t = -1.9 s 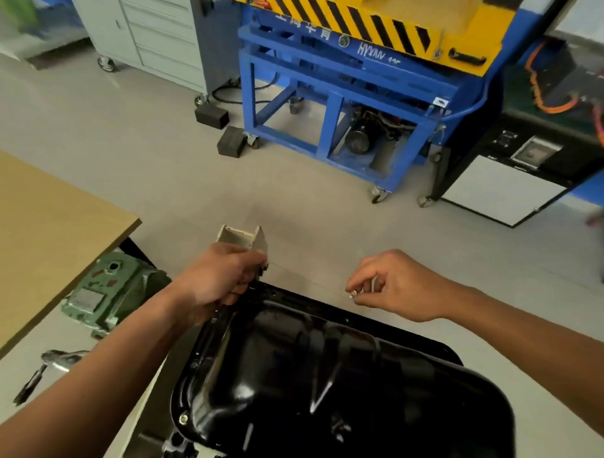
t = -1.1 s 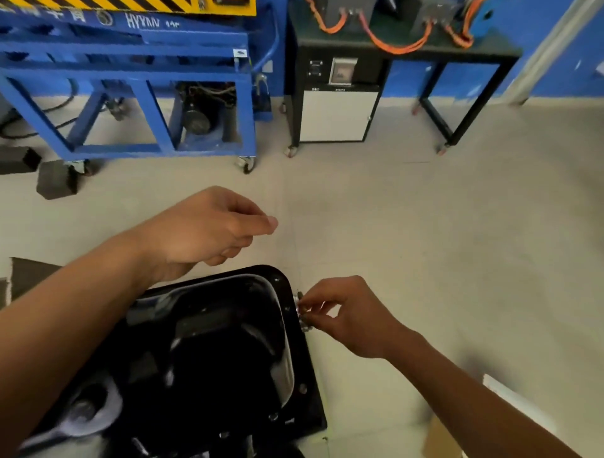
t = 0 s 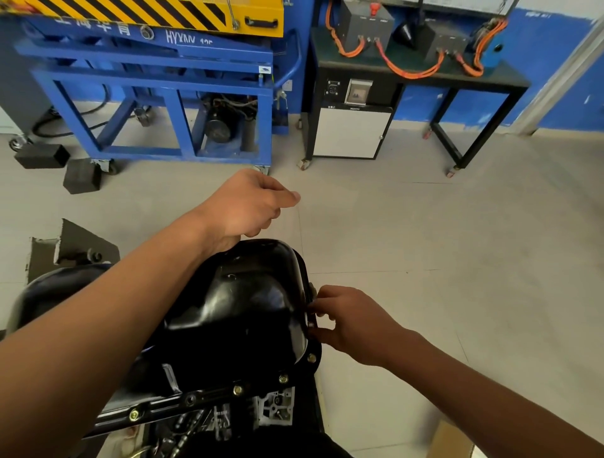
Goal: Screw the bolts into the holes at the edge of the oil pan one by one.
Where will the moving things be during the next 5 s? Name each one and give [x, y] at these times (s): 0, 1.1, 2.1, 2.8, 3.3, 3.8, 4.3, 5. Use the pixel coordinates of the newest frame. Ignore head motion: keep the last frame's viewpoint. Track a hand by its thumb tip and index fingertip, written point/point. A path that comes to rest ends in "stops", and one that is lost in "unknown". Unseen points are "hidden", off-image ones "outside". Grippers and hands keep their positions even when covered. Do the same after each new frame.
left hand: [299, 197]/[292, 207] [300, 196]/[291, 206] [301, 196]/[293, 207] [301, 196]/[293, 206] [274, 170]/[276, 189] [245, 177]/[269, 191] [252, 183]/[271, 184] [258, 178]/[268, 189]
right hand: [307, 325]/[302, 311] [303, 325]/[300, 315] [307, 319]/[300, 315] [309, 322]/[302, 320] [303, 321]/[307, 315] [243, 208]/[243, 213] [233, 205]/[246, 211] [305, 271]/[297, 270]

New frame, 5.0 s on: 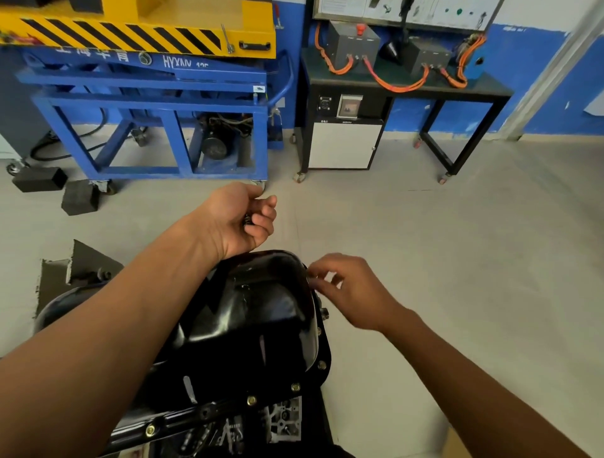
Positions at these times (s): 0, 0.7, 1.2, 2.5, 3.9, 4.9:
small flanged bolt: [310, 276] [311, 293] stops
left hand: [263, 193]/[274, 202] [263, 193]/[269, 202] [264, 193]/[270, 203] [264, 193]/[270, 202] [256, 186]/[273, 204] [262, 210]/[279, 206]
right hand: [311, 280]/[303, 279] [311, 294]/[303, 288] [311, 294]/[306, 289] [308, 294]/[306, 289] [303, 291]/[306, 285] [266, 208]/[272, 215]

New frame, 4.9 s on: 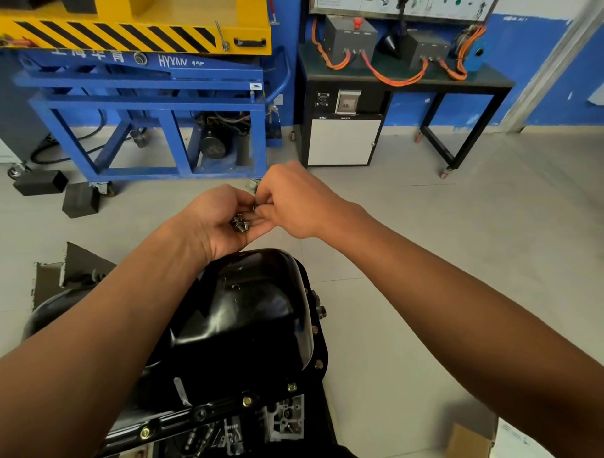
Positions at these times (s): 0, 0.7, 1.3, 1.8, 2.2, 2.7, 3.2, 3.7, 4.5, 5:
small flanged bolt: [255, 207] [271, 207] [293, 260] hidden hidden hidden hidden hidden hidden hidden
left hand: [255, 208]/[272, 204] [265, 210]/[280, 214] [262, 202]/[274, 206] stops
right hand: [258, 207]/[265, 213] [278, 201]/[281, 214] [295, 261]/[293, 265] [294, 263]/[298, 271] [296, 260]/[306, 270] [296, 259]/[298, 267] [297, 261]/[299, 267] [291, 263]/[302, 263] [303, 263]/[301, 270] [301, 266]/[300, 272]

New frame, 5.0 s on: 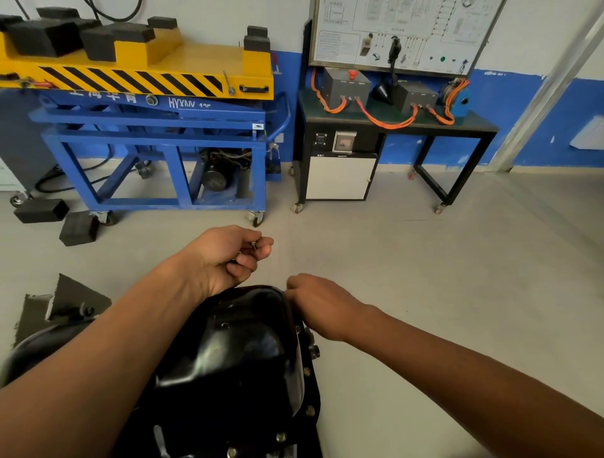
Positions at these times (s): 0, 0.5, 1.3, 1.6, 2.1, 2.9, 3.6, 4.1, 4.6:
handful of metal bolts: [233, 261] [235, 260] [236, 260] [237, 260] [236, 261] [238, 260] [239, 261] [248, 244] [240, 245]
small flanged bolt: [254, 246] [256, 244] [257, 245] [258, 245] [258, 245] [259, 245] [260, 244] [252, 218] [244, 200]
left hand: [260, 237]/[271, 243] [262, 236]/[274, 243] [263, 236]/[275, 244] [264, 236]/[276, 244] [263, 235]/[275, 243] [266, 234]/[277, 243] [265, 235]/[276, 244] [261, 223]/[269, 225] [246, 193]/[265, 198]
right hand: [295, 303]/[294, 308] [297, 297]/[291, 305] [287, 300]/[296, 308] [293, 298]/[310, 308] [288, 298]/[300, 303] [285, 296]/[295, 299] [285, 299]/[291, 300] [258, 228]/[252, 212] [242, 211]/[237, 205]

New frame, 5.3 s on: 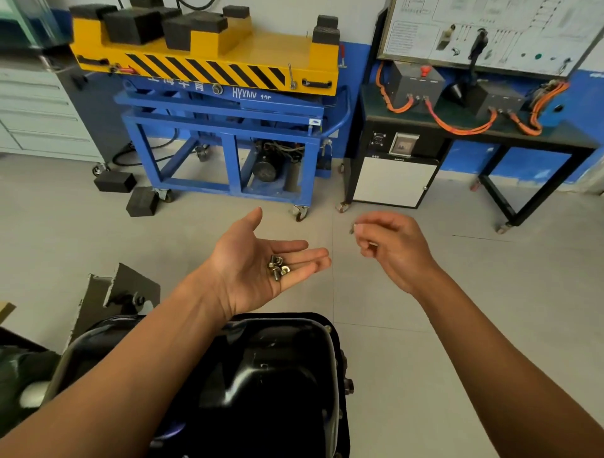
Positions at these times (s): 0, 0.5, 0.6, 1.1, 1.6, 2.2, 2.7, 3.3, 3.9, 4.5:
small flanged bolt: [352, 229] [310, 317] [307, 317] [299, 319] stops
left hand: [264, 208]/[312, 250] [287, 232]/[292, 242] [287, 231]/[291, 239] [285, 223]/[287, 233] stops
right hand: [351, 230]/[351, 229] [310, 320]/[305, 316] [309, 318]/[302, 313] [300, 321]/[296, 316] [301, 318]/[290, 317] [301, 313]/[305, 320] [299, 319]/[293, 317] [295, 317]/[305, 318] [295, 315]/[293, 310] [297, 319]/[289, 313]

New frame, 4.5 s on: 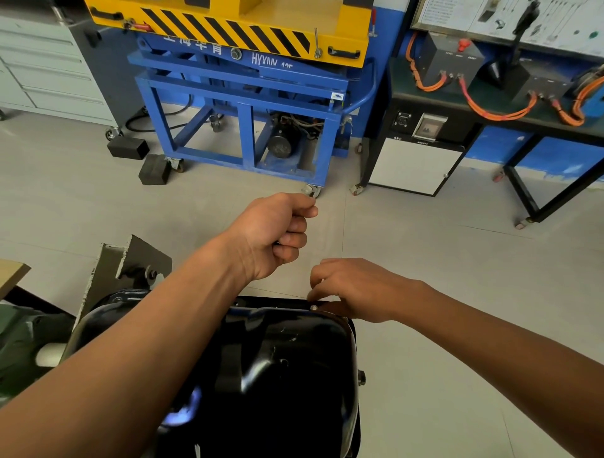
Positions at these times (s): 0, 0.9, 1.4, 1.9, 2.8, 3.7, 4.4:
left hand: [312, 204]/[312, 215] [311, 204]/[312, 215] [311, 204]/[312, 215] [312, 205]/[313, 216] [312, 205]/[314, 216] [316, 206]/[316, 217] [289, 195]/[312, 216]
right hand: [313, 308]/[304, 300] [311, 307]/[309, 307] [319, 305]/[309, 305] [314, 306]/[311, 306] [316, 305]/[305, 302] [317, 305]/[307, 301] [286, 251]/[276, 236]

